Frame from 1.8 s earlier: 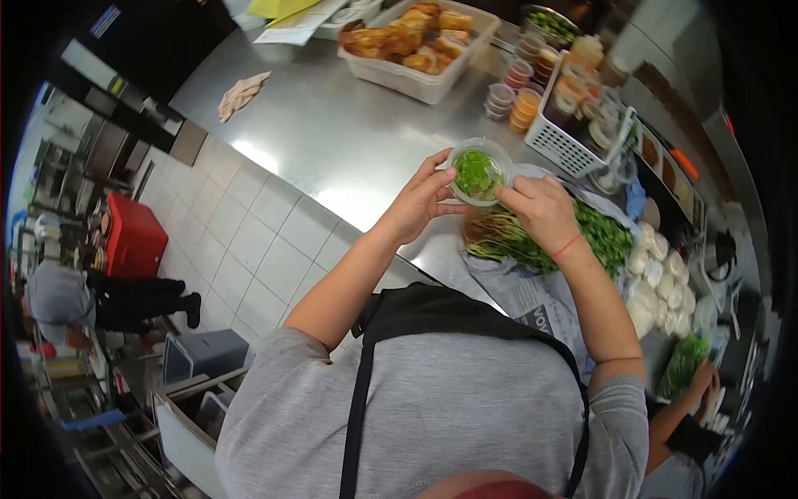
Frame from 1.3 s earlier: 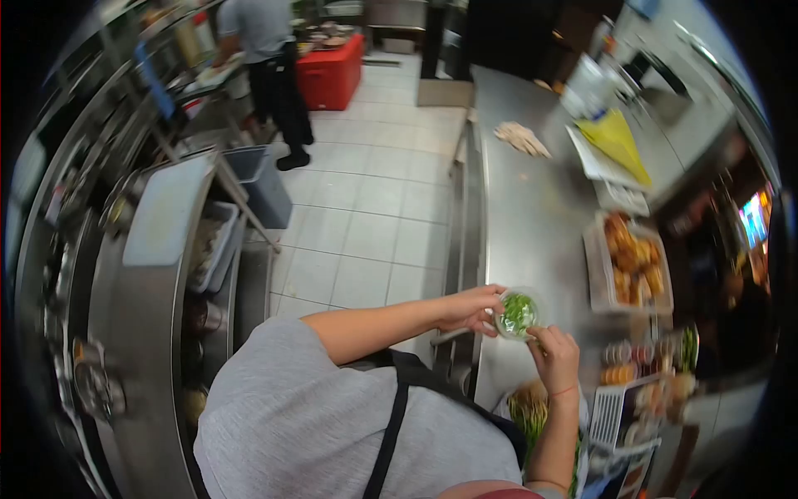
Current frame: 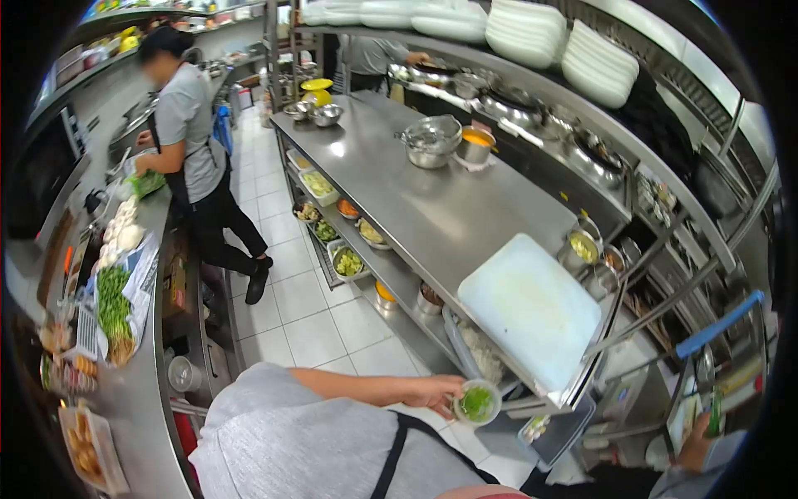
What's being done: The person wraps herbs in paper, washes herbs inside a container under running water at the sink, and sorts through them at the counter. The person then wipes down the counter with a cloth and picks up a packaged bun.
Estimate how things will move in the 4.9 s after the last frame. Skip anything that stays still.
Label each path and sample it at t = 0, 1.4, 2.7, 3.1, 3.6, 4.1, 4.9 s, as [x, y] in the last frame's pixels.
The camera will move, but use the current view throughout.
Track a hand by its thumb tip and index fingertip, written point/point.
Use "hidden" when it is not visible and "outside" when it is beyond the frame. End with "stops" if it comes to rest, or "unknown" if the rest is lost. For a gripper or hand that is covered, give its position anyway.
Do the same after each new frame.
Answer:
clear round plastic container: [476, 403] outside outside outside outside outside hidden
clump of loose green herb leaves: [475, 402] outside outside outside outside outside hidden
left hand: [461, 396]/[473, 391] outside outside outside outside outside unknown

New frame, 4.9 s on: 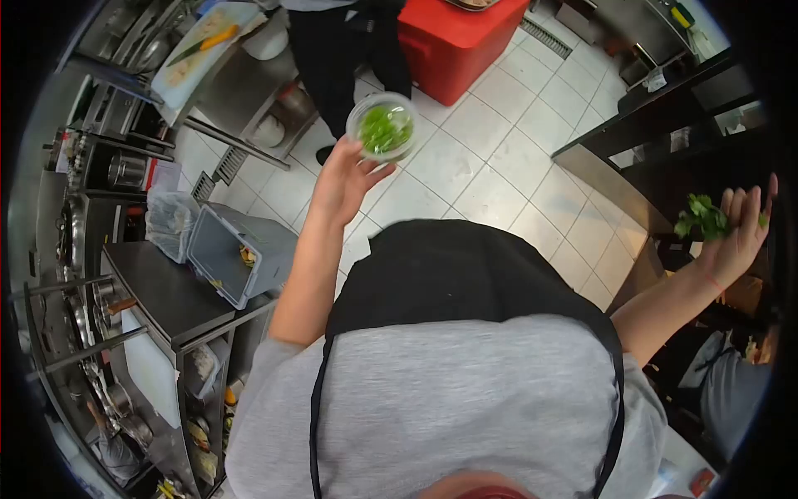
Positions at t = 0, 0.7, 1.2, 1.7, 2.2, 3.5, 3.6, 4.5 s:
clear round plastic container: [384, 127] outside outside outside [670, 33] [676, 28] [675, 28] [690, 39]
small cilantro sprig: [706, 218] [629, 23] outside [662, 5] [680, 72] [675, 58] stops
clump of loose green herb leaves: [384, 128] outside outside outside [676, 26] [681, 24] [680, 24] [697, 35]
left hand: [356, 143]/[371, 132] outside outside outside [667, 29]/[667, 33] [671, 25]/[678, 28] [671, 25]/[678, 28] [688, 34]/[688, 38]
right hand: [751, 189]/[763, 171] [624, 9]/[624, 4] outside [658, 2]/[657, 1] [676, 68]/[677, 69] [672, 54]/[673, 58] stops

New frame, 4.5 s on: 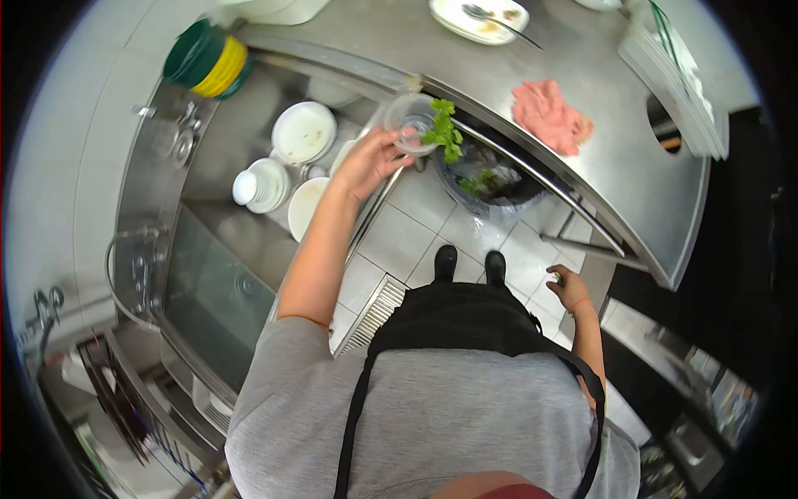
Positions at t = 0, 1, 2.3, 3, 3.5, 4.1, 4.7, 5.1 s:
clear round plastic container: [413, 124] [578, 287] [650, 444] [669, 448] [681, 453] [709, 426] [725, 400] [735, 398]
small cilantro sprig: [557, 277] [563, 429] [652, 457] [673, 455] [682, 454] [709, 428] [725, 402] [736, 401]
clump of loose green herb leaves: [443, 130] [564, 248] hidden hidden hidden hidden hidden hidden
left hand: [393, 132]/[402, 126] [582, 303]/[583, 285] [659, 457]/[656, 453] [676, 455]/[674, 453] [690, 456]/[687, 455] [712, 437]/[712, 435] [728, 412]/[728, 408] [728, 416]/[729, 407]
right hand: [548, 285]/[550, 271] [560, 427]/[567, 422] [657, 473]/[657, 472] [674, 467]/[674, 467] [672, 474]/[672, 473] [688, 460]/[688, 459] [660, 459]/[657, 460] [679, 455]/[677, 456]

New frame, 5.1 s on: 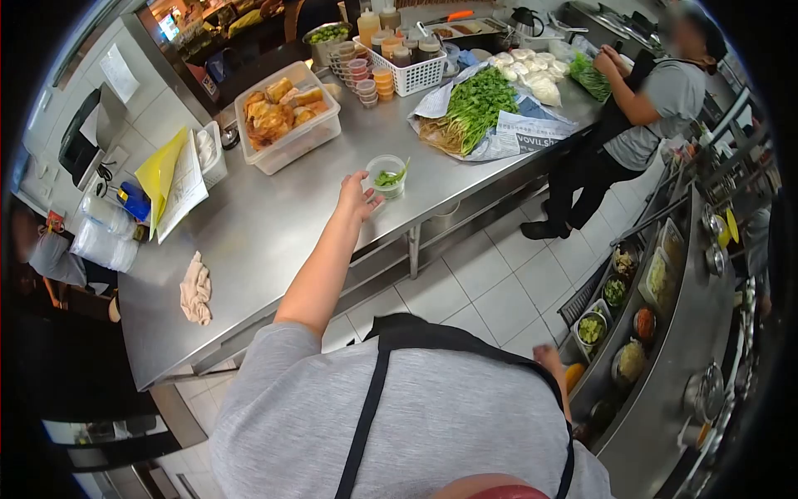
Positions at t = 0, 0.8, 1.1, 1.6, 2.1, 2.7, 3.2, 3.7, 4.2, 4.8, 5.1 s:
newspaper wrapping sheet: [511, 132] [508, 126] [510, 134] [519, 121] [512, 113] stops
left hand: [368, 173]/[350, 176] [377, 116]/[357, 112] [443, 90]/[435, 83] [492, 109]/[479, 89] [475, 113]/[469, 102] [465, 99]/[452, 88] [452, 90]/[449, 83] [453, 93]/[448, 90] [475, 109]/[464, 102] [449, 82]/[447, 87] [446, 82]/[447, 86]
right hand: [533, 348]/[534, 351] [518, 118]/[516, 115] [522, 127]/[520, 125] [527, 130]/[525, 131] [506, 100]/[504, 95] [512, 114]/[512, 112] [513, 89]/[510, 85] [510, 99]/[507, 96] [509, 94]/[506, 91] [508, 86]/[506, 85] [505, 83]/[502, 78]

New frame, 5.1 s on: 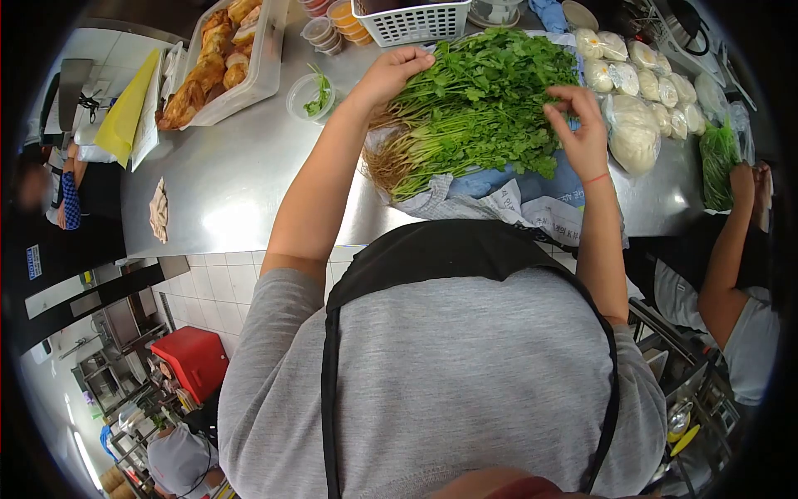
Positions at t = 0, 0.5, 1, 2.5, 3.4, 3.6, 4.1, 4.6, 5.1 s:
left hand: [432, 59]/[435, 65] [439, 71]/[438, 68] [434, 79]/[427, 67] [446, 97]/[436, 84] [444, 108]/[444, 91] [441, 110]/[441, 90] [445, 80]/[442, 70] [430, 61]/[430, 59] [447, 100]/[439, 78]
right hand: [545, 114]/[546, 100] [507, 75]/[510, 53] [494, 133]/[498, 120] [489, 129]/[488, 112] [467, 146]/[461, 121] [469, 146]/[463, 124] [523, 134]/[524, 113] [508, 98]/[510, 85] [515, 103]/[518, 91]

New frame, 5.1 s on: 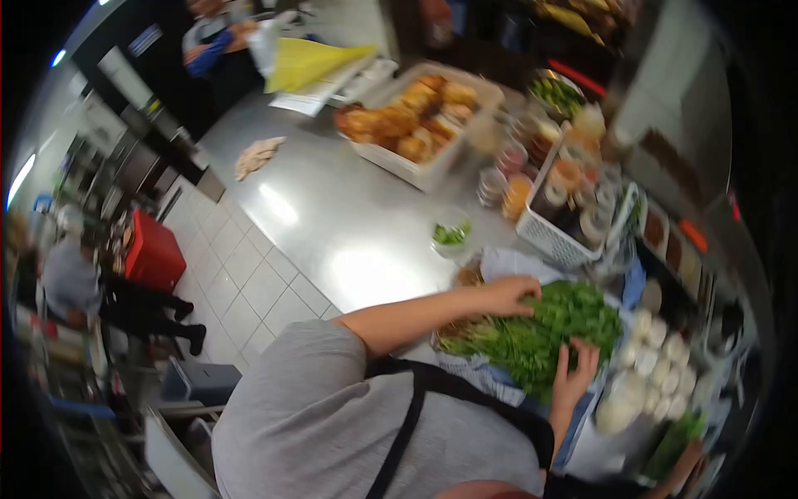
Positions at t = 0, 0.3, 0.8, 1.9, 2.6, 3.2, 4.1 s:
left hand: [529, 314]/[536, 295] [526, 314]/[534, 303] [529, 315]/[535, 301] [552, 286]/[551, 286] [551, 295]/[550, 294] [555, 311]/[556, 305] [584, 288]/[583, 287]
right hand: [566, 349]/[574, 342] [562, 367]/[570, 361] [553, 392]/[562, 388] [528, 336]/[537, 324] [529, 329]/[540, 323] [538, 335]/[549, 337] [535, 350]/[547, 337]

